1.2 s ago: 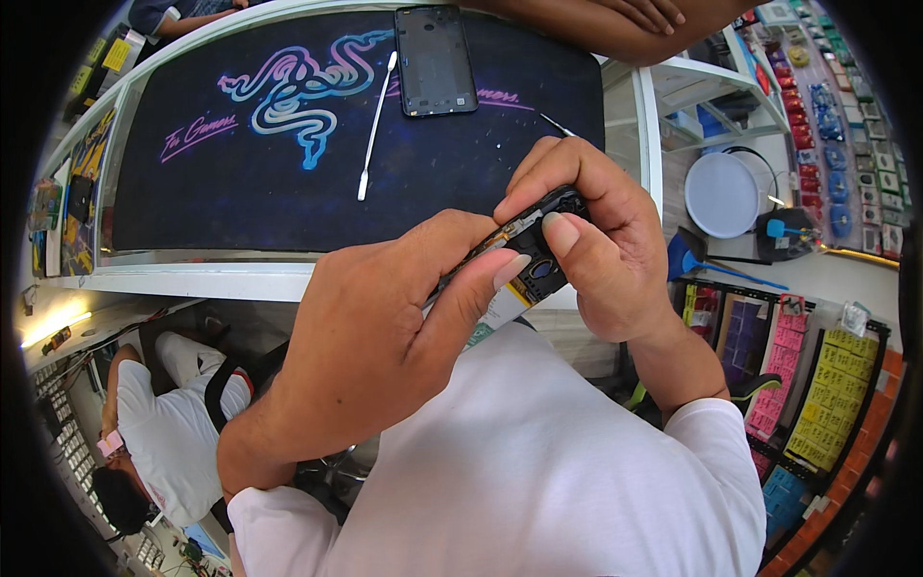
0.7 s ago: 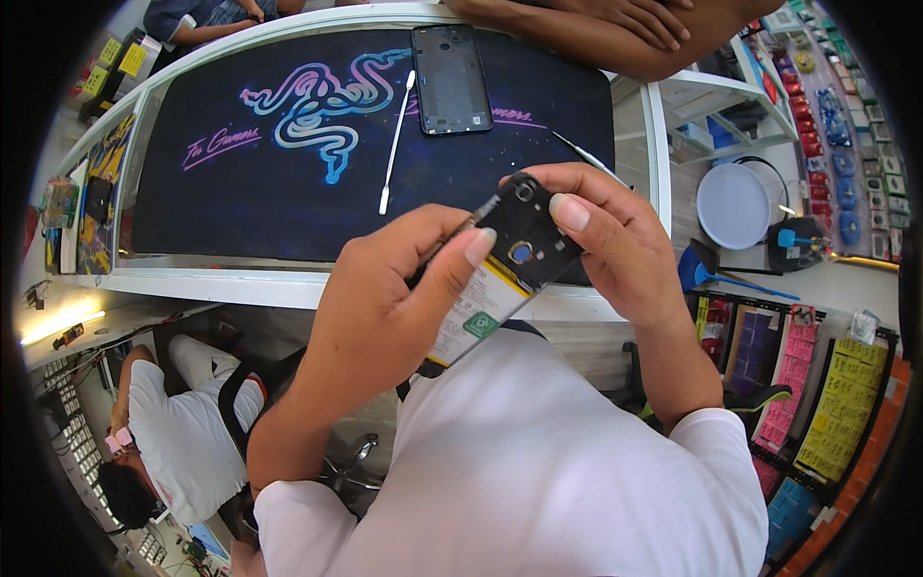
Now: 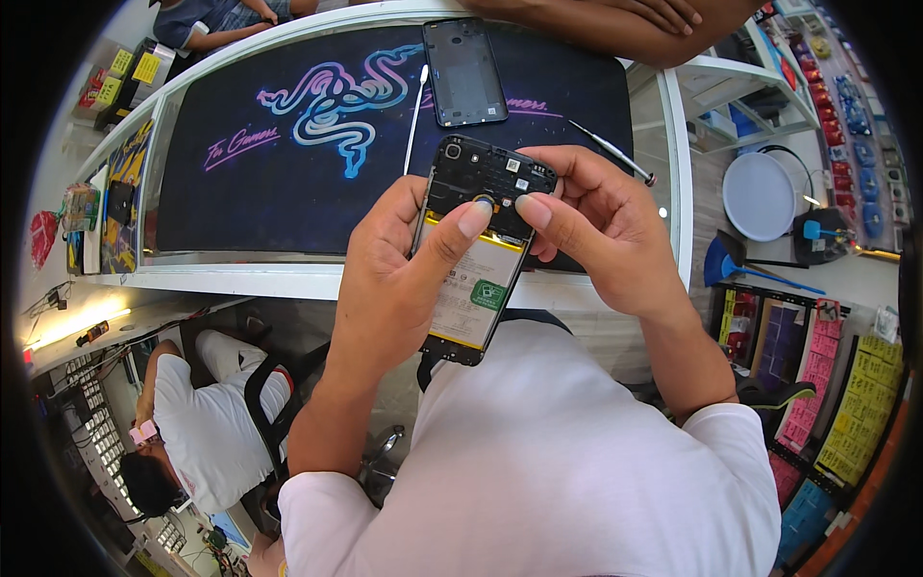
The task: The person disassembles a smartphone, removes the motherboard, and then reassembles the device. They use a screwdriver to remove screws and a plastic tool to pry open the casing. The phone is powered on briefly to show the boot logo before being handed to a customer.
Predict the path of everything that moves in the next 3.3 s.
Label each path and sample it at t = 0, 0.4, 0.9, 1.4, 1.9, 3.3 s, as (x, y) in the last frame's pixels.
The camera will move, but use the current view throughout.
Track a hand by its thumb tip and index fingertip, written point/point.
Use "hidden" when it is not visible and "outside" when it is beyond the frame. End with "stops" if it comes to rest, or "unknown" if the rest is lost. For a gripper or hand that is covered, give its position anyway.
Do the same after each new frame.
black Realme smartphone with back cover removed: (477, 248) (378, 262) (403, 244) (307, 196) (290, 180) (280, 185)
left hand: (481, 209)/(474, 207) (346, 207)/(408, 211) (345, 184)/(450, 160) (237, 174)/(313, 121) (217, 164)/(301, 116) (215, 171)/(275, 127)
right hand: (527, 214)/(506, 165) (590, 173)/(531, 152) (558, 197)/(526, 188) (511, 250)/(497, 224) (416, 258)/(399, 245) (402, 267)/(394, 260)

